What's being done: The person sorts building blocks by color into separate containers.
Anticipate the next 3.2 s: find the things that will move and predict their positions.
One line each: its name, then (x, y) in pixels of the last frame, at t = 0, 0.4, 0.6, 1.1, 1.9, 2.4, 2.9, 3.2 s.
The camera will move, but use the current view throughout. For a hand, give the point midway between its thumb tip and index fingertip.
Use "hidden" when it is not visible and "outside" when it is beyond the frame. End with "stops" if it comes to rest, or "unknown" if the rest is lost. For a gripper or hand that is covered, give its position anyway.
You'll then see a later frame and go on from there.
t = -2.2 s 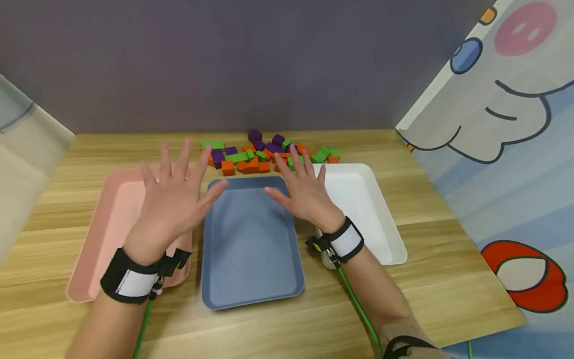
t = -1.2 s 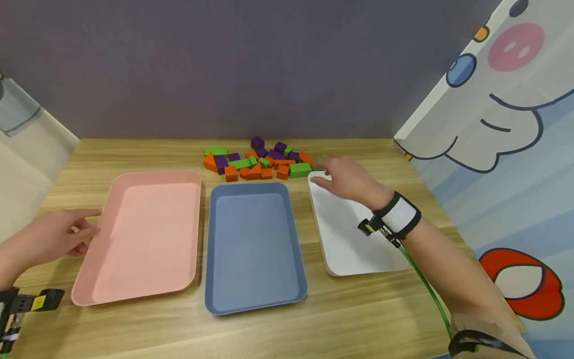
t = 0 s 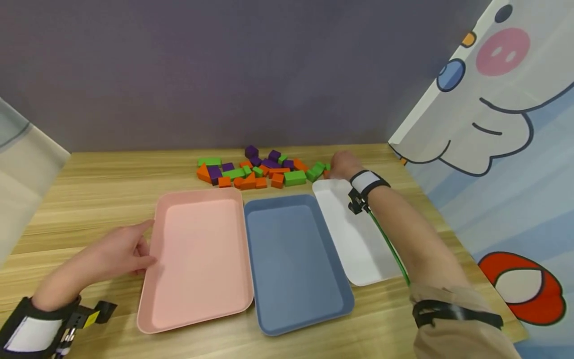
flat orange square block: (327, 175) (327, 174) (328, 171) (271, 185) (227, 317) stops
left hand: (157, 241) (159, 211) (162, 211) (161, 214) (159, 218) stops
right hand: (335, 175) (336, 173) (336, 172) (271, 189) (223, 323) (227, 300) (267, 180) (294, 156)

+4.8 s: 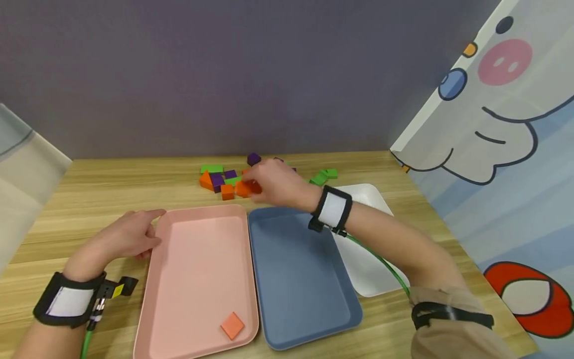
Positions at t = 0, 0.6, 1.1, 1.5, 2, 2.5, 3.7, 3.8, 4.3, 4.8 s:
wide orange rectangular block: (248, 187) (203, 300) (209, 304) (214, 299) stops
orange cube block: (280, 188) (280, 188) (280, 188) (280, 188) (280, 189) (280, 189) (236, 212) (229, 226) (226, 269) (229, 268)
right hand: (248, 193) (208, 301) (214, 303) (218, 262) (266, 185) (276, 187) (234, 217) (225, 232) (224, 272) (227, 270)

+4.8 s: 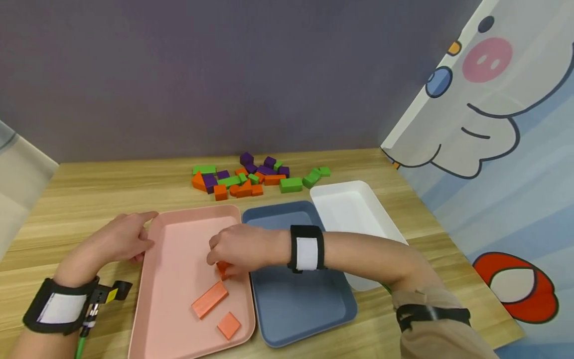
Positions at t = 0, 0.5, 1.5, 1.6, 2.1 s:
narrow orange bar block: (274, 179) (273, 180) (272, 181) (271, 182) (259, 175)
right hand: (222, 270) (249, 191) (274, 181) (273, 183) (259, 178)

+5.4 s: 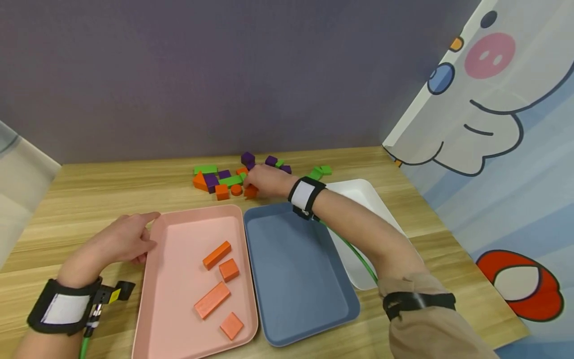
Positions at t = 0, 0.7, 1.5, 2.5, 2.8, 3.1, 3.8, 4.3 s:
orange triangle block: (251, 191) (187, 252) (175, 353) (182, 335) stops
small orange square block: (262, 189) (262, 189) (262, 189) (262, 189) (262, 189) (262, 189) (262, 189) (238, 188)
right hand: (251, 195) (187, 254) (170, 357) (193, 277) (228, 212) (254, 190) (264, 193) (239, 194)

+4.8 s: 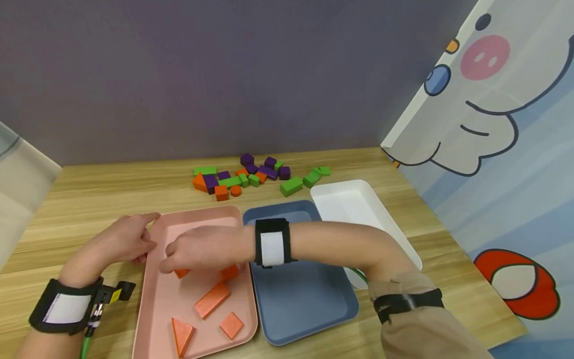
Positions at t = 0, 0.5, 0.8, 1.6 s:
small orange square block: (182, 272) (180, 296) (184, 300) (185, 293)
right hand: (176, 274) (168, 305) (176, 306) (218, 194)

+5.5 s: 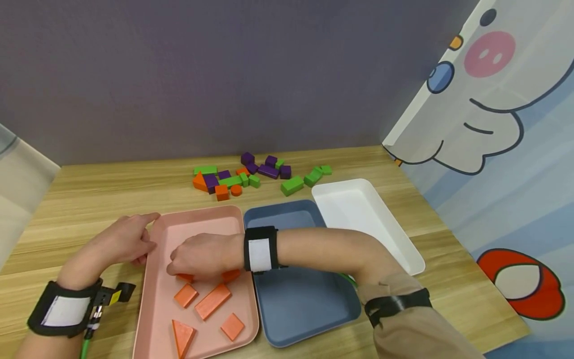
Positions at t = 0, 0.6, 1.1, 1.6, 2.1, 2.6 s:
right hand: (184, 279) (183, 257) (218, 190) (235, 191) stops

